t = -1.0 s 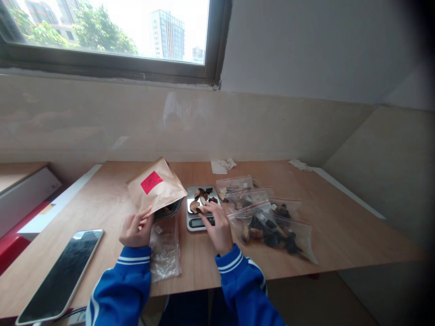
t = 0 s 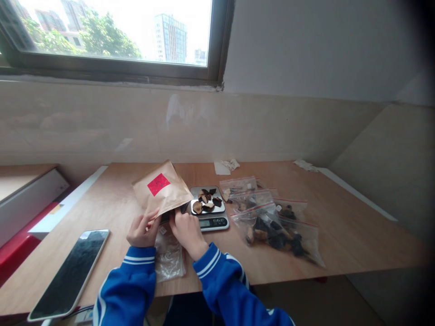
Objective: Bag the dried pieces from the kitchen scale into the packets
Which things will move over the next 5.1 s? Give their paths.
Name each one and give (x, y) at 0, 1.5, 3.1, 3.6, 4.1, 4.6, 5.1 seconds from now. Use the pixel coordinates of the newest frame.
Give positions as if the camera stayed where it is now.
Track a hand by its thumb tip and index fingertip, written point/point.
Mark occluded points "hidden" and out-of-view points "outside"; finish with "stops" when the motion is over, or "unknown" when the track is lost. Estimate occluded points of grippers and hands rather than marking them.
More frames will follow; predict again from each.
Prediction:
dried peel piece: hidden hidden hidden (167, 219) (169, 217) (202, 197) hidden
right hand: (173, 218)/(175, 217) (217, 209)/(217, 205) (162, 208)/(156, 203) (172, 223)/(163, 214) (173, 223)/(167, 214) (198, 196)/(197, 192) (188, 219)/(181, 216)

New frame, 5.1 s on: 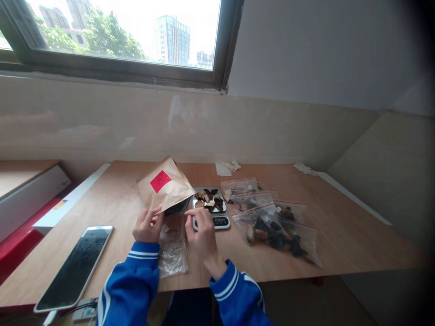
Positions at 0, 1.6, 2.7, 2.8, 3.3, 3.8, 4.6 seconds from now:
brown paper pouch with red label: (165, 187) (168, 186) (166, 164) stops
clear zip bag: (173, 251) (173, 251) (177, 243) (177, 239) (181, 218) (178, 205) (181, 200)
left hand: (162, 210)/(161, 206) (159, 209)/(157, 205) (183, 238)/(181, 227) (184, 235)/(182, 229) (181, 220)/(182, 216) (172, 203)/(171, 202) (165, 195)/(167, 197)
right hand: (192, 216)/(185, 213) (162, 205)/(158, 205) (201, 236)/(191, 234) (202, 235)/(193, 234) (188, 231)/(184, 228) (191, 229)/(188, 227) (193, 203)/(192, 208)

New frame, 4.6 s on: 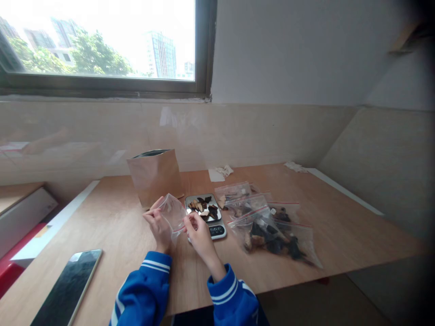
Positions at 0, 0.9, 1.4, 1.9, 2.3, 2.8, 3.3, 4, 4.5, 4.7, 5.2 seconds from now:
clear zip bag: (171, 216) (172, 218) (172, 219) (172, 218) (173, 218) (172, 217) (172, 218) (172, 219) (173, 224) (173, 224) (173, 219)
small bunch of dried pieces: hidden (209, 216) (214, 212) (204, 199) (187, 208) (175, 223) (175, 223) hidden hidden hidden hidden
handful of brown dried pieces: (198, 207) (198, 207) (198, 207) (198, 207) (196, 209) (195, 210) (196, 207) (183, 198) (176, 201) (175, 202) (173, 223)
right hand: (185, 217)/(184, 222) (204, 217)/(208, 203) (214, 210)/(210, 205) (198, 199)/(195, 194) (189, 203)/(182, 201) (189, 214)/(192, 201) (199, 206)/(198, 205) (175, 195)/(175, 196) (169, 201)/(170, 199) (169, 204)/(169, 198) (191, 195)/(185, 192)

